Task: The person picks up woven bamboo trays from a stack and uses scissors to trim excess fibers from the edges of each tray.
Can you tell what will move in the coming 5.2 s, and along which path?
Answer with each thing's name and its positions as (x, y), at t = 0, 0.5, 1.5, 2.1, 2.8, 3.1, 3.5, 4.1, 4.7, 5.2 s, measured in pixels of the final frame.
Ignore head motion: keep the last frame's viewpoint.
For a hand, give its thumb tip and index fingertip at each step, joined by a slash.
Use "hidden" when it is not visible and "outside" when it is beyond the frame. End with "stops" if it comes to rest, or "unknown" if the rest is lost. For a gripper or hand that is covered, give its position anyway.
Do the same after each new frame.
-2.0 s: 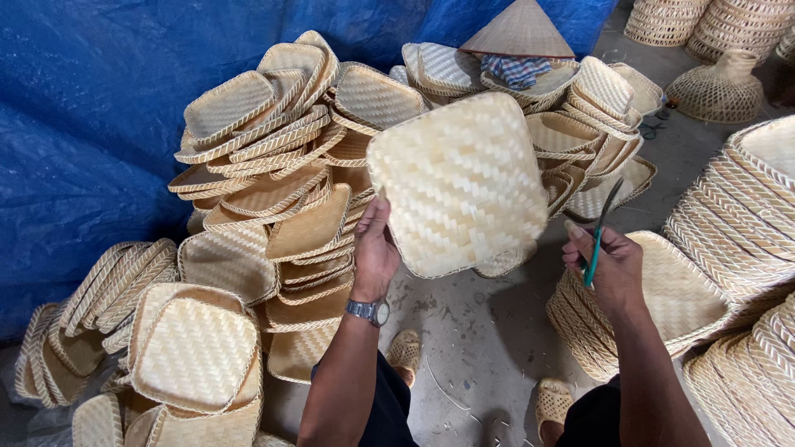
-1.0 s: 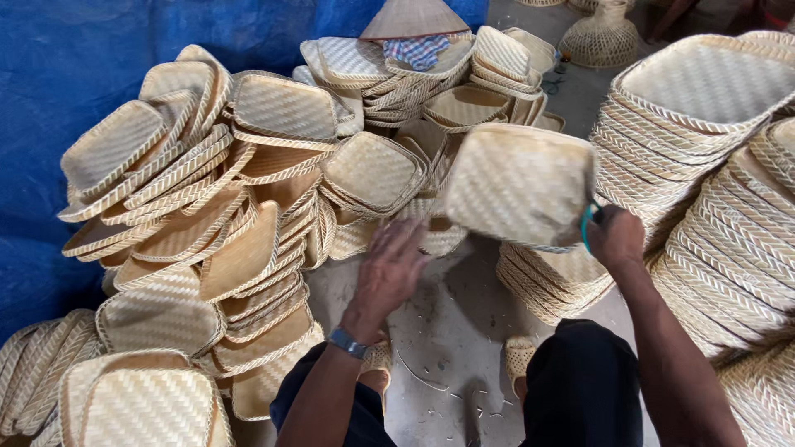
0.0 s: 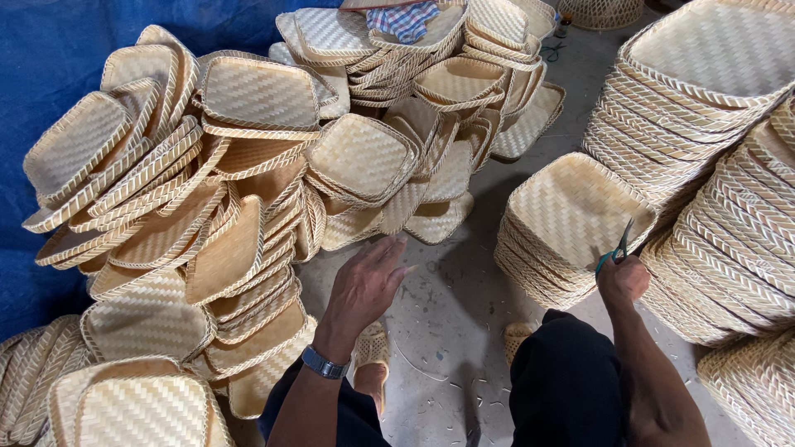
green-handled scissors: (617, 248) (614, 245) hidden hidden (451, 301) (455, 275) (465, 202) (525, 194) (519, 192) (515, 188)
square woven bamboo tray: (580, 210) (553, 256) stops
square woven bamboo tray: (142, 420) (142, 420) outside (81, 441) (132, 346) (202, 245) (331, 225) (419, 172) (415, 158) (411, 141)
left hand: (403, 270)/(399, 239) (331, 272)/(314, 241) outside outside (157, 429)/(148, 427) (154, 345)/(146, 335) (210, 241)/(220, 233) (303, 218)/(330, 207) (306, 219)/(318, 206) (298, 214)/(298, 187)
right hand: (605, 252)/(615, 266) (593, 249)/(608, 262) (423, 308)/(433, 290) (424, 306)/(434, 290) (436, 301)/(447, 288) (448, 280)/(456, 270) (445, 216)/(447, 205) (500, 191)/(501, 199) (490, 191)/(497, 201) (485, 190)/(495, 197)

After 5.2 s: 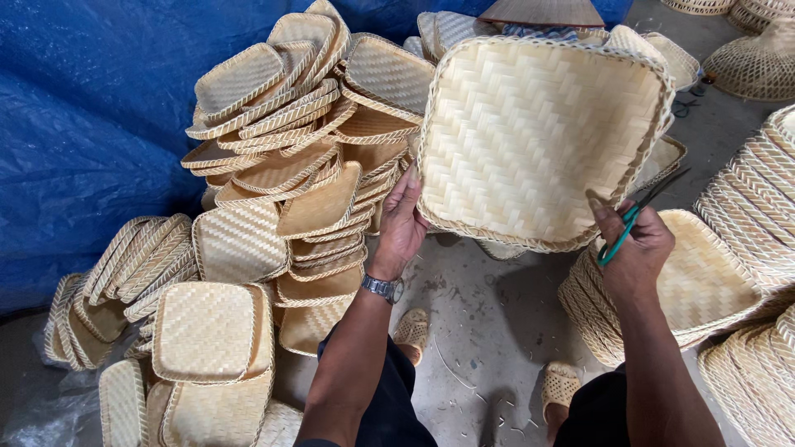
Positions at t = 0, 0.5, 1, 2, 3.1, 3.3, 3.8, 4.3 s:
green-handled scissors: (634, 212) (658, 210) (628, 216) (499, 256) stops
square woven bamboo tray: (540, 143) (566, 128) (527, 133) (542, 142) (548, 149) (550, 154) (545, 156) (542, 148)
left hand: (414, 181)/(420, 159) (436, 197)/(396, 167) (394, 182)/(412, 167) (416, 188)/(430, 174) (422, 193)/(434, 175) (422, 193)/(436, 178) (419, 188)/(435, 173) (416, 189)/(428, 174)
right hand: (599, 207)/(608, 216) (621, 196)/(625, 213) (588, 214)/(601, 222) (484, 277)/(526, 272) (484, 275)/(524, 267) (484, 277)/(523, 265) (484, 274)/(514, 260) (487, 272)/(516, 265)

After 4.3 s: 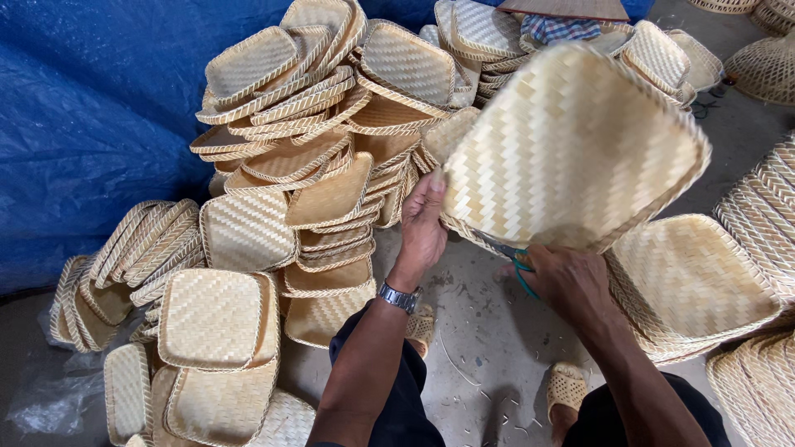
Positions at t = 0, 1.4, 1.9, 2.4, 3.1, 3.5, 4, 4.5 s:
green-handled scissors: (515, 258) (705, 227) (707, 229) (654, 226) (654, 228) (627, 234) (681, 233) (678, 250)
square woven bamboo tray: (571, 149) (592, 167) (571, 209) (540, 178) (508, 156) (487, 137) (515, 181) (573, 191)
left hand: (437, 184)/(450, 169) (498, 242)/(503, 221) (505, 266)/(513, 252) (427, 190)/(437, 187) (413, 188)/(426, 176) (398, 183)/(418, 169) (494, 239)/(500, 231) (523, 271)/(539, 262)
right hand: (504, 273)/(534, 266) (668, 213)/(661, 231) (690, 219)/(670, 226) (625, 221)/(623, 228) (616, 226)/(612, 219) (597, 238)/(595, 231) (653, 221)/(647, 231) (656, 253)/(666, 265)

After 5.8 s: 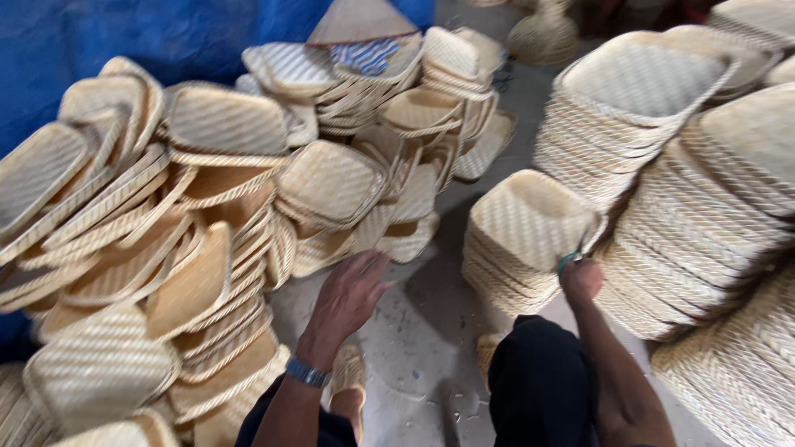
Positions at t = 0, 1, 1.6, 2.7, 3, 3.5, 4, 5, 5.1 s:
green-handled scissors: (576, 253) (448, 310) (445, 311) (435, 320) (460, 246) (516, 209) (504, 212) (530, 210) (544, 207)
square woven bamboo tray: hidden hidden outside (202, 316) (278, 292) (426, 228) (416, 254) (384, 208) (396, 207)
left hand: (387, 284)/(385, 254) (236, 315)/(223, 290) outside (232, 333)/(227, 326) (307, 308)/(312, 296) (419, 294)/(413, 246) (329, 225)/(345, 222) (317, 214)/(324, 199) (322, 214)/(329, 198)
right hand: (565, 254)/(575, 263) (439, 328)/(460, 310) (446, 329)/(468, 308) (438, 341)/(461, 320) (442, 250)/(448, 261) (491, 208)/(488, 211) (482, 216)/(480, 220) (505, 212)/(504, 210) (518, 207)/(517, 207)

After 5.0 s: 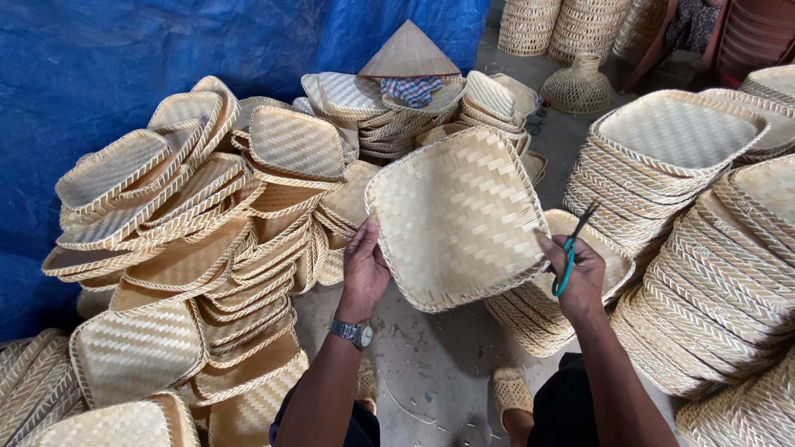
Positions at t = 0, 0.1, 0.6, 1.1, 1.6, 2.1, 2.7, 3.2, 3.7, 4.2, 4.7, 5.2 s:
green-handled scissors: (570, 245) (585, 243) (579, 245) (595, 243) (599, 244) (597, 246) (556, 271) (575, 273) (593, 278) (590, 276) (617, 272) (620, 246)
square woven bamboo tray: (457, 219) (467, 219) (475, 203) (495, 212) (500, 192) (491, 217) (468, 300) (479, 306) (490, 308) (484, 305) (502, 305) (505, 261)
left hand: (371, 225)/(378, 212) (377, 225)/(384, 212) (382, 222)/(388, 212) (404, 226)/(413, 216) (415, 228)/(422, 219) (489, 279)/(480, 235) (441, 236)/(424, 210) (445, 238)/(443, 218) (452, 242)/(450, 240) (444, 242)/(442, 241) (437, 255)/(440, 244) (431, 242)/(434, 231)
right hand: (546, 244)/(545, 243) (559, 241)/(557, 241) (576, 241)/(555, 248) (572, 239)/(567, 243) (570, 241)/(568, 243) (566, 244)/(568, 250) (535, 279)/(538, 273) (552, 283)/(557, 282) (569, 288)/(572, 285) (567, 285)/(570, 281) (585, 276)/(590, 270) (589, 250)/(616, 243)

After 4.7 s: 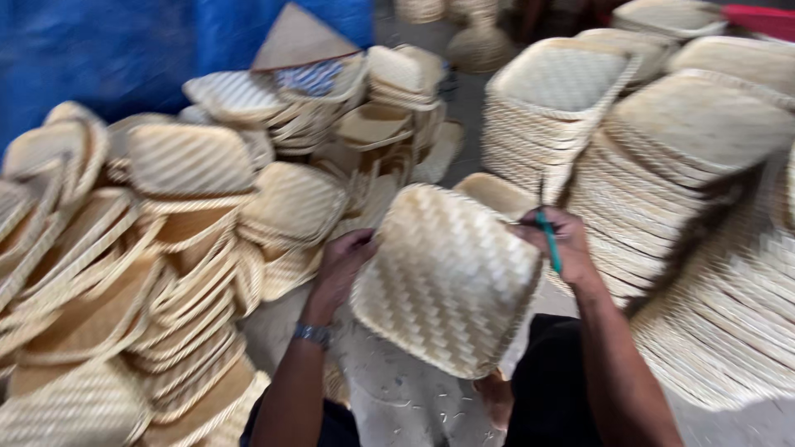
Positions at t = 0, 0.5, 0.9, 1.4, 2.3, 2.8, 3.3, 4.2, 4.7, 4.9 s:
green-handled scissors: (544, 223) (540, 200) (416, 239) (403, 245) (393, 240) (512, 196) (499, 206) (499, 221) (492, 243) (512, 230)
square woven bamboo tray: (447, 279) (441, 236) (447, 214) (449, 218) (435, 206) (389, 183) (383, 187) (399, 223) (409, 253) (411, 229)
left hand: (374, 244)/(376, 231) (365, 233)/(367, 220) (362, 233)/(362, 217) (362, 234)/(364, 218) (356, 230)/(356, 215) (300, 222)/(304, 208) (299, 228)/(296, 210) (315, 232)/(306, 206) (332, 246)/(324, 227) (327, 233)/(328, 231)
right hand: (517, 234)/(520, 227) (513, 209)/(536, 198) (420, 253)/(436, 248) (409, 254)/(425, 252) (397, 245)/(414, 246) (482, 203)/(510, 195) (474, 214)/(477, 209) (483, 230)/(480, 231) (490, 244)/(483, 259) (514, 213)/(496, 237)

